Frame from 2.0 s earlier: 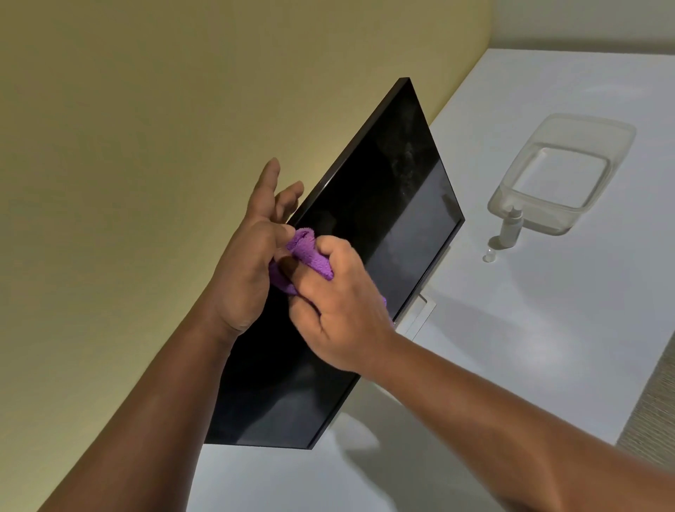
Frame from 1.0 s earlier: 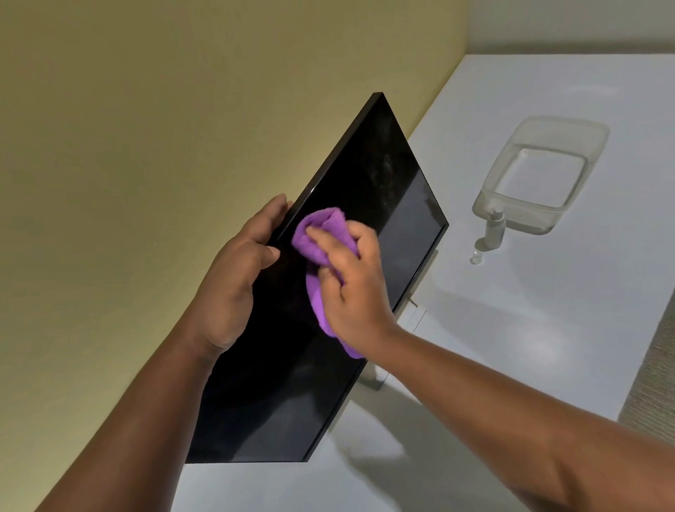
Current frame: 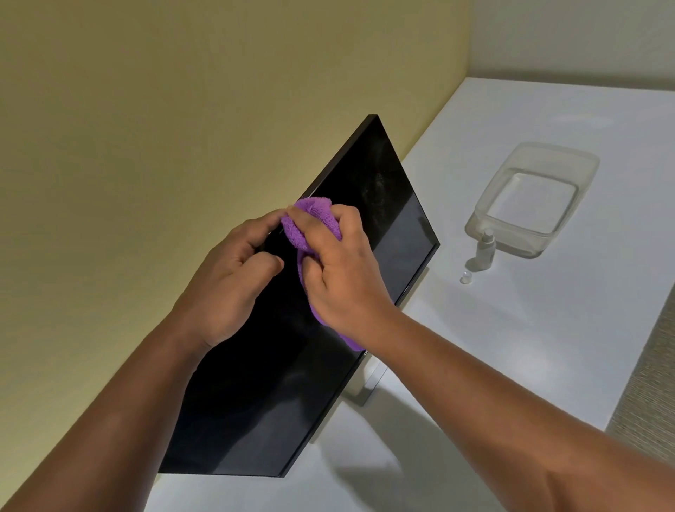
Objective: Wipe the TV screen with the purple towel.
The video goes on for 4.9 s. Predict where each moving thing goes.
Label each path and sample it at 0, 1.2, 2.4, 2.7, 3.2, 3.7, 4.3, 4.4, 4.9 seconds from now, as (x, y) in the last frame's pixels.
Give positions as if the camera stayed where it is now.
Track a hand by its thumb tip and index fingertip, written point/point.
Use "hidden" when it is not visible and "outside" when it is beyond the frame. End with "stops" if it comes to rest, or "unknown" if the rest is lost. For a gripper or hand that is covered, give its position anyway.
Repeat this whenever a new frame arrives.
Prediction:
purple towel: (319, 253) (385, 285) (386, 314) (403, 299) (396, 312) (408, 305) (414, 271) (404, 264) (398, 272)
left hand: (276, 265)/(309, 211) (314, 235)/(323, 173) (314, 241)/(323, 174) (315, 241)/(325, 173) (316, 241)/(327, 173) (313, 244)/(324, 175) (314, 242)/(324, 176) stops
right hand: (310, 256)/(296, 207) (382, 256)/(391, 239) (397, 283)/(403, 270) (411, 274)/(418, 260) (411, 279)/(417, 264) (426, 263)/(426, 251) (425, 240)/(438, 222) (412, 239)/(420, 215) (409, 258)/(420, 234)

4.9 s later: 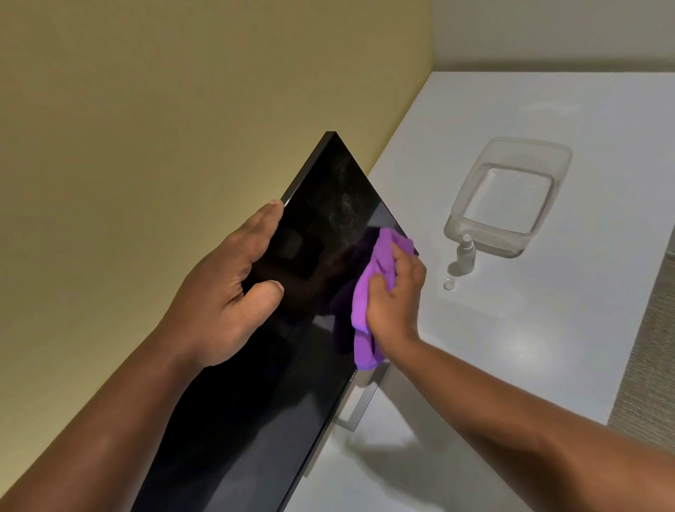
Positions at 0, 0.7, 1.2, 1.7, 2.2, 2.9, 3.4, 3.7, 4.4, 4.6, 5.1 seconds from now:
purple towel: (376, 290) (373, 280) (367, 290) (364, 292) (373, 291) (362, 269) (372, 271) (362, 265) (345, 213) (360, 199) (330, 210)
right hand: (386, 275)/(396, 248) (374, 255)/(386, 229) (369, 274)/(384, 243) (371, 270)/(379, 241) (390, 255)/(401, 232) (369, 245)/(372, 212) (384, 235)/(388, 207) (369, 235)/(373, 202) (352, 204)/(343, 162) (360, 176)/(358, 133) (329, 196)/(313, 151)

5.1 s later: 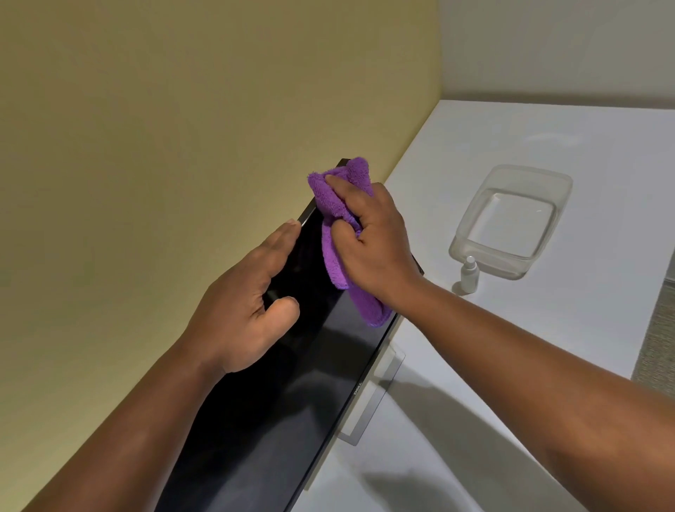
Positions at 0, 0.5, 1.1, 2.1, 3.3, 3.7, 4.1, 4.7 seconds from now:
purple towel: (343, 230) (349, 231) (371, 204) (353, 222) (362, 242) (343, 219) (371, 244) (407, 279)
left hand: (287, 302)/(297, 225) (288, 302)/(298, 221) (286, 305)/(276, 202) (290, 301)/(296, 225) stops
right hand: (342, 217)/(329, 176) (313, 211)/(299, 199) (348, 177)/(332, 161) (343, 214)/(360, 178) (367, 242)/(383, 202) (350, 235)/(356, 187) (362, 251)/(380, 206) (406, 267)/(421, 234)

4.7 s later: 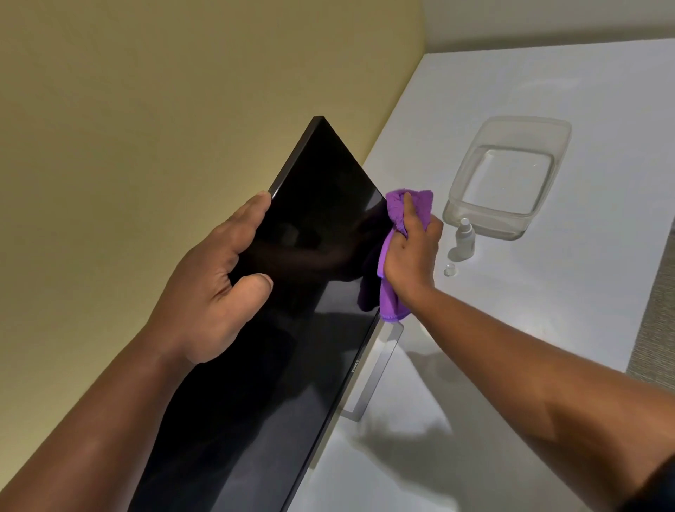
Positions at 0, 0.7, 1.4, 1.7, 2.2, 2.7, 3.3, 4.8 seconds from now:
purple towel: (399, 248) (350, 406) (384, 378) (365, 431) (370, 394) (380, 367) (348, 452) (336, 484)
left hand: (262, 278)/(268, 199) (262, 276)/(259, 198) (189, 411)/(173, 311) (163, 442)/(159, 346) (161, 430)/(159, 346) (157, 438)/(158, 346) (158, 440)/(157, 347) (152, 443)/(152, 350)
right hand: (397, 236)/(410, 199) (341, 385)/(357, 342) (369, 352)/(370, 324) (354, 400)/(351, 369) (348, 374)/(346, 379) (366, 371)/(362, 347) (333, 460)/(317, 452) (326, 496)/(313, 476)

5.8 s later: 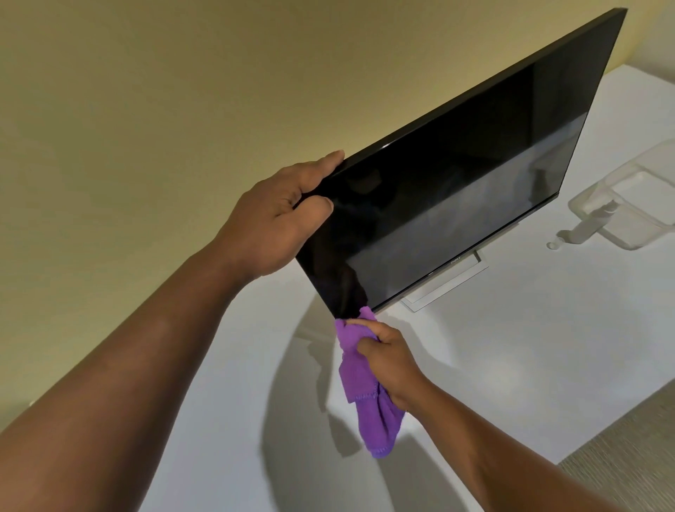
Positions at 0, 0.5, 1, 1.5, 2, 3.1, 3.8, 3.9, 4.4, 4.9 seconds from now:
purple towel: (366, 382) (343, 382) (331, 385) (344, 291) (365, 330) (446, 140) (576, 100) (582, 114) (531, 221) (501, 284)
left hand: (321, 199)/(339, 150) (323, 200)/(341, 154) (314, 192)/(341, 161) (310, 188)/(334, 155) (307, 185)/(335, 151) (357, 165)/(357, 132) (571, 82)/(528, 51) (599, 72)/(546, 43) (614, 99)/(587, 41) (567, 166)/(520, 132)
right hand: (359, 338)/(346, 320) (348, 350)/(356, 314) (340, 351)/(343, 315) (357, 266)/(392, 234) (368, 314)/(413, 292) (470, 111)/(518, 111) (608, 69)/(645, 50) (606, 87)/(640, 68) (539, 209)/(572, 188) (496, 263)/(488, 237)

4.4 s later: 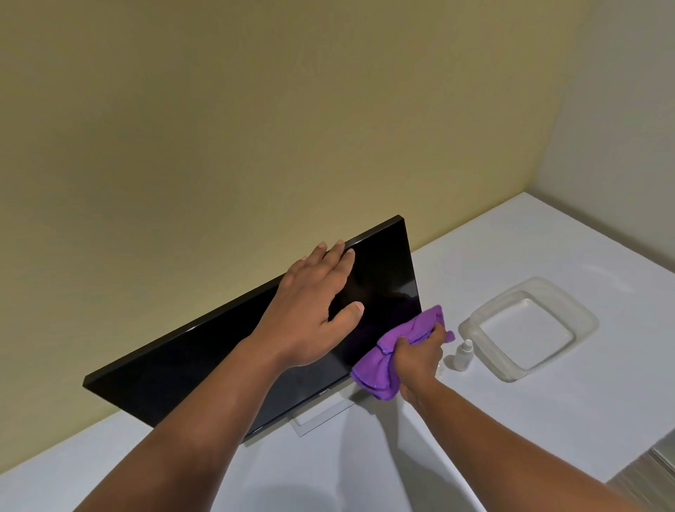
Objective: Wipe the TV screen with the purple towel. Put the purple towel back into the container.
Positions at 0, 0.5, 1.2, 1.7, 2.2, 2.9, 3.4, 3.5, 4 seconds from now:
purple towel: (395, 354) (321, 434) (214, 472) (314, 441) (546, 396) (579, 345) (530, 299) (527, 295) (563, 276)
left hand: (358, 303)/(354, 249) (307, 361)/(305, 315) (191, 446)/(201, 379) (281, 406)/(297, 368) (501, 343)/(516, 332) (576, 288)/(570, 292) (496, 251)/(504, 254) (491, 252)/(492, 251) (525, 285)/(502, 256)
right hand: (400, 344)/(433, 324) (311, 416)/(324, 382) (230, 447)/(187, 392) (326, 393)/(316, 335) (584, 334)/(604, 230) (639, 329)/(632, 251) (541, 330)/(525, 269) (544, 331)/(523, 270) (605, 290)/(568, 270)

